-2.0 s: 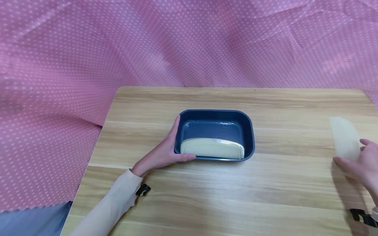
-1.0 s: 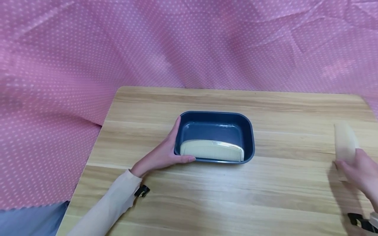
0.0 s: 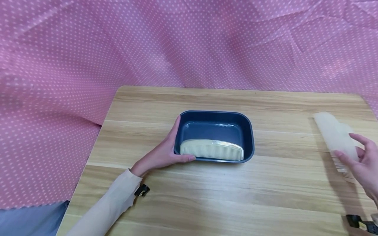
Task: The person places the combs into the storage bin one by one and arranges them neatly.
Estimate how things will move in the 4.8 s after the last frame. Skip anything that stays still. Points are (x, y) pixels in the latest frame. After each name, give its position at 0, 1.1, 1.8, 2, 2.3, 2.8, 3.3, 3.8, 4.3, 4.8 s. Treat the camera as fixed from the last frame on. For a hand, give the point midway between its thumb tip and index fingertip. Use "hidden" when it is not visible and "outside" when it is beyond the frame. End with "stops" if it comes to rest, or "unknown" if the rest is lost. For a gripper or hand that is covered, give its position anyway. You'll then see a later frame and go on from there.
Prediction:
translucent cream comb: (337, 139) (309, 134) (296, 129) (290, 127) (283, 128) (271, 130) (261, 132) (247, 136) (236, 140) (226, 140)
right hand: (338, 143) (315, 136) (304, 132) (298, 131) (292, 130) (283, 132) (274, 133) (261, 136) (249, 138) (240, 137)

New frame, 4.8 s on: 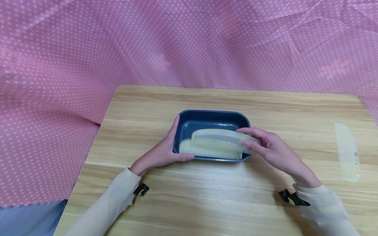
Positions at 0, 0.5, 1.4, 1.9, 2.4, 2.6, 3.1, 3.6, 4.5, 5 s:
translucent cream comb: (225, 140) (215, 145) (211, 147) stops
right hand: (238, 137) (227, 140) (222, 143) (221, 144) (220, 145) (220, 145) (222, 143) (227, 139) (242, 136) (255, 130)

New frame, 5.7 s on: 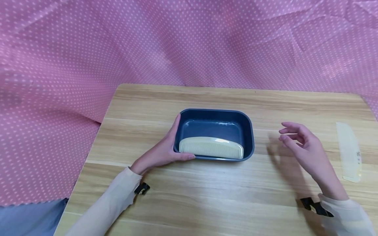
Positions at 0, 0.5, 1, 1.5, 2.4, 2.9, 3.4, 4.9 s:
translucent cream comb with printed logo: (350, 151) (350, 151) (350, 151) (350, 151) (350, 151) (350, 151) (361, 154) (368, 143)
right hand: (277, 131) (290, 135) (307, 140) (320, 144) (346, 150) (349, 153) (351, 154) (351, 145)

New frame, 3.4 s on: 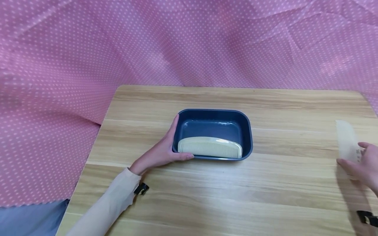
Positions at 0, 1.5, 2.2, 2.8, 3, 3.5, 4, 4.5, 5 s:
translucent cream comb with printed logo: (348, 148) (346, 137) (342, 133) (326, 130) (321, 126) (306, 125) (295, 123) (283, 119) (269, 119)
right hand: (351, 151) (351, 142) (342, 139) (327, 135) (322, 134) (307, 131) (299, 128) (287, 124) (276, 123)

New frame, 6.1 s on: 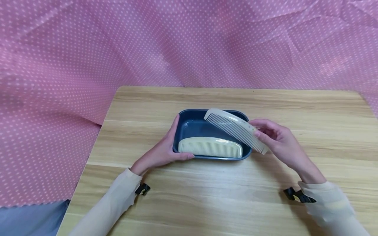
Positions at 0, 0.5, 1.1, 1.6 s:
translucent cream comb with printed logo: (237, 128) (226, 131) (214, 139) hidden
right hand: (248, 128) (238, 131) (225, 135) unknown

